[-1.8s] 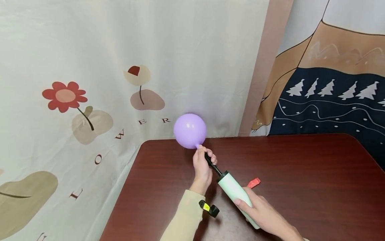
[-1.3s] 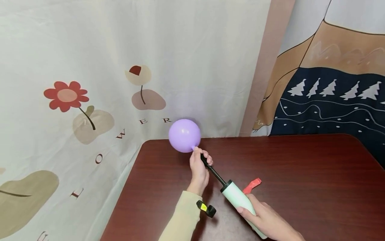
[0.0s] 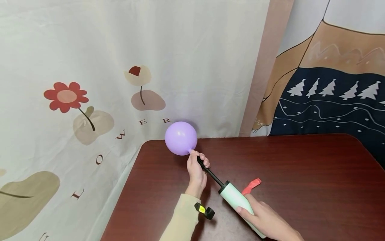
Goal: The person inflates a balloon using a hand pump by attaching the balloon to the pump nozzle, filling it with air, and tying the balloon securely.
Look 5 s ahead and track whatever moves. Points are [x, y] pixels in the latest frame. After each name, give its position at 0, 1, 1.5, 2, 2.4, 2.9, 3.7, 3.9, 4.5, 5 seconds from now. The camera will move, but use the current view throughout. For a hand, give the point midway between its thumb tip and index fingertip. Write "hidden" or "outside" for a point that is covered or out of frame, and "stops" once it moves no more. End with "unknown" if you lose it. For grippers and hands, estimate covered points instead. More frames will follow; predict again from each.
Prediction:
purple balloon: [181, 138] [183, 131] [183, 135] [193, 140] [190, 141] [185, 135] [190, 134] [191, 138] [206, 138] [211, 142]
mint green hand pump: [236, 199] [234, 196] [234, 199] [229, 195] [229, 195] [229, 193] [267, 190] [288, 184] [319, 181] [322, 183]
left hand: [191, 153] [190, 147] [191, 152] [199, 159] [197, 158] [192, 152] [190, 153] [193, 157] [200, 165] [202, 167]
right hand: [233, 205] [232, 201] [232, 205] [225, 198] [225, 197] [225, 195] [265, 194] [288, 188] [322, 190] [321, 184]

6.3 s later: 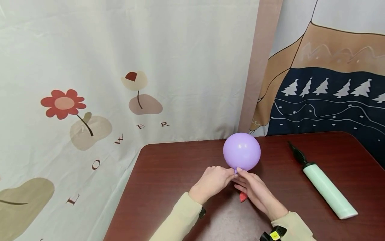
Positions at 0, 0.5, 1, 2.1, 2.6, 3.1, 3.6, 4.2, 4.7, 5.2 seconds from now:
purple balloon: [242, 151] [241, 151] [247, 148] [241, 138] [225, 155] [223, 162] [217, 176] [211, 180] [209, 167] [203, 175]
left hand: [227, 179] [230, 179] [226, 183] [235, 192] [224, 178] [229, 174] [226, 179] [226, 181] [222, 172] [225, 171]
right hand: [229, 172] [230, 172] [233, 161] [244, 154] [229, 172] [228, 178] [228, 183] [230, 181] [230, 174] [238, 173]

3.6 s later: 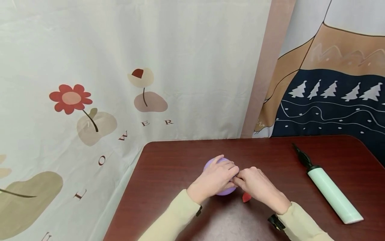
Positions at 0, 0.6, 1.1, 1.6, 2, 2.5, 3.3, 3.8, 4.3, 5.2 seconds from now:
purple balloon: [221, 176] [215, 180] [213, 167] [207, 174] [214, 171] [213, 175] [203, 176] [214, 185] [225, 202] [224, 191]
left hand: [230, 179] [229, 181] [226, 172] [229, 172] [229, 172] [230, 175] [218, 167] [231, 176] [240, 183] [224, 163]
right hand: [232, 183] [234, 182] [234, 175] [243, 174] [237, 172] [237, 173] [250, 168] [259, 155] [248, 145] [231, 175]

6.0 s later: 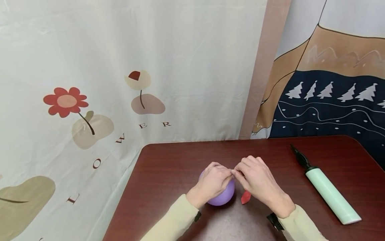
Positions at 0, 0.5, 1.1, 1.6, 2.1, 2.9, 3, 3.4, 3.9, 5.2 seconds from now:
purple balloon: [218, 187] [225, 200] [223, 205] [222, 208] [224, 209] [230, 210] [231, 211] [231, 211] [229, 206] [230, 182]
left hand: [229, 176] [225, 172] [224, 175] [225, 179] [228, 181] [230, 181] [230, 181] [230, 182] [228, 178] [226, 160]
right hand: [230, 173] [231, 169] [226, 174] [229, 179] [230, 181] [233, 183] [233, 184] [233, 185] [234, 184] [228, 170]

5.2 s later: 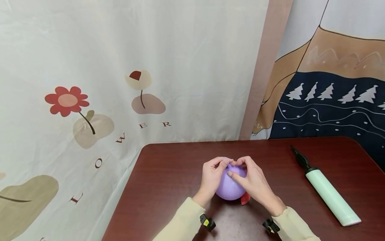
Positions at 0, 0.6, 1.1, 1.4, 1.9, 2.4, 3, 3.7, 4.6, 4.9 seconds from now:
purple balloon: [230, 183] [215, 174] [209, 172] [211, 174] [213, 183] [210, 170] [210, 167] [202, 174] [225, 199] [222, 189]
left hand: [226, 161] [230, 168] [228, 172] [228, 170] [227, 171] [227, 168] [227, 168] [216, 170] [225, 180] [217, 159]
right hand: [228, 170] [229, 170] [229, 173] [233, 170] [230, 168] [234, 171] [232, 175] [249, 166] [234, 156] [230, 171]

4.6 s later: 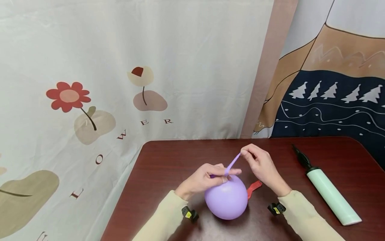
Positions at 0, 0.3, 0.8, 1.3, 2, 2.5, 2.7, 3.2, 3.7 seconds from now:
purple balloon: [226, 197] [223, 187] [215, 174] [220, 180] [225, 198] [226, 200] [228, 203] [231, 205] [231, 202]
left hand: [227, 178] [218, 157] [226, 165] [227, 171] [227, 173] [228, 175] [230, 178] [233, 179] [231, 175]
right hand: [236, 154] [231, 169] [228, 170] [226, 167] [228, 171] [230, 175] [231, 177] [235, 181] [235, 179]

